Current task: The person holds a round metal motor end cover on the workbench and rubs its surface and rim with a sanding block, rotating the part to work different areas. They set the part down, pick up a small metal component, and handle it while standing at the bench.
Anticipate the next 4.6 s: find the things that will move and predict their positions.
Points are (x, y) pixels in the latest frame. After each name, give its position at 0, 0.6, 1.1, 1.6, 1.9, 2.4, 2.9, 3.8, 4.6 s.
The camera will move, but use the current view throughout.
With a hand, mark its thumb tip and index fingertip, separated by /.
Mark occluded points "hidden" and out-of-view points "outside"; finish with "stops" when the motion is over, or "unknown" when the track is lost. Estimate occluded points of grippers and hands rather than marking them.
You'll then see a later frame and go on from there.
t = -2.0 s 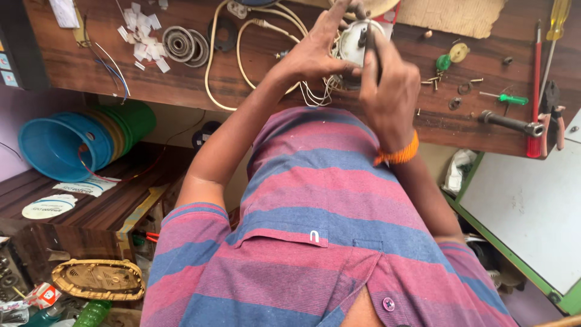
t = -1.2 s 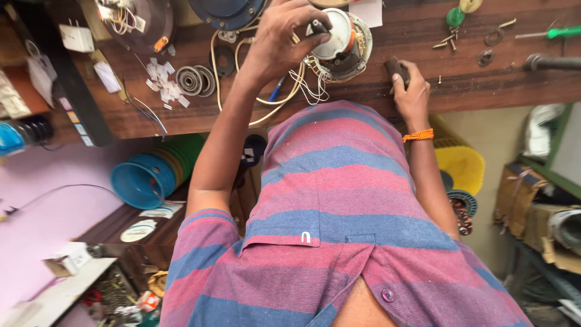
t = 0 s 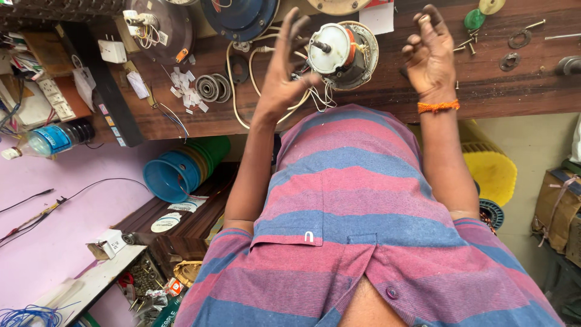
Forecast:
electric motor with round white end cover: (340, 53) (336, 58) (343, 56) (338, 51) (341, 48) (350, 45) (356, 44) (367, 36) (392, 33)
small brass bushing: (424, 21) (391, 30) (398, 55) (375, 9) (350, 16) (354, 30) (355, 30) (353, 25) hidden
left hand: (321, 80)/(292, 14) (338, 90)/(335, 23) (323, 86)/(347, 37) (337, 67)/(332, 21) (348, 62)/(335, 11) (366, 71)/(343, 4) (370, 67)/(343, 8) (367, 57)/(346, 4) (394, 60)/(375, 2)
right hand: (428, 20)/(428, 6) (401, 27)/(385, 27) (398, 53)/(402, 44) (375, 25)/(381, 3) (355, 23)/(349, 6) (363, 35)/(349, 24) (356, 42)/(368, 14) (361, 35)/(354, 17) (394, 24)/(398, 9)

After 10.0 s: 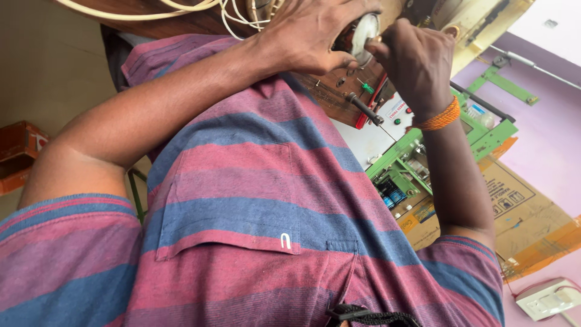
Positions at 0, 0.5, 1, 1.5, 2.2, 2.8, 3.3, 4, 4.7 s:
electric motor with round white end cover: (359, 39) (361, 38) (361, 37) (353, 25) (352, 33) (349, 39) (349, 30) (341, 31) (343, 29)
small brass bushing: (377, 41) (380, 39) (407, 31) (440, 20) (431, 34) (424, 66) (416, 40) (368, 28) (365, 33)
left hand: (353, 67)/(375, 7) (357, 65)/(379, 6) (358, 60)/(372, 3) (350, 51)/(357, 2) (377, 47)/(396, 8) (358, 43)/(371, 31) (358, 42)/(371, 13) (350, 37)/(364, 17) (334, 57)/outside
right hand: (369, 50)/(390, 44) (372, 48)/(390, 38) (400, 42)/(414, 41) (436, 32)/(440, 11) (428, 45)/(436, 20) (431, 76)/(428, 55) (410, 54)/(424, 34) (368, 39)/(384, 31) (365, 49)/(381, 39)

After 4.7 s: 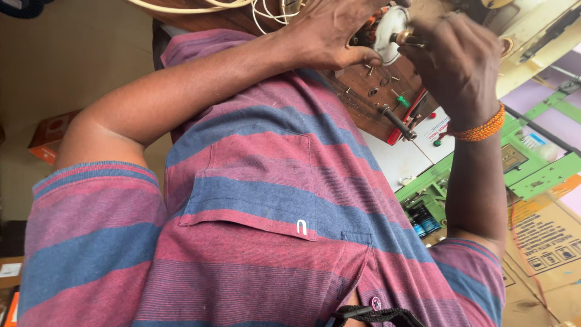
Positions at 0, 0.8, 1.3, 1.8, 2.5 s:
electric motor with round white end cover: (381, 35) (396, 35) (400, 36) (405, 37) (413, 39)
small brass bushing: (402, 38) (400, 39) (406, 37) (456, 46) (389, 97)
left hand: (371, 62)/outside (389, 60)/(410, 8) (403, 58)/(424, 6) unknown
right hand: (402, 53)/(418, 43) (409, 49)/(413, 32) (408, 49)/(412, 35) (467, 52)/(482, 40) (400, 104)/(400, 79)

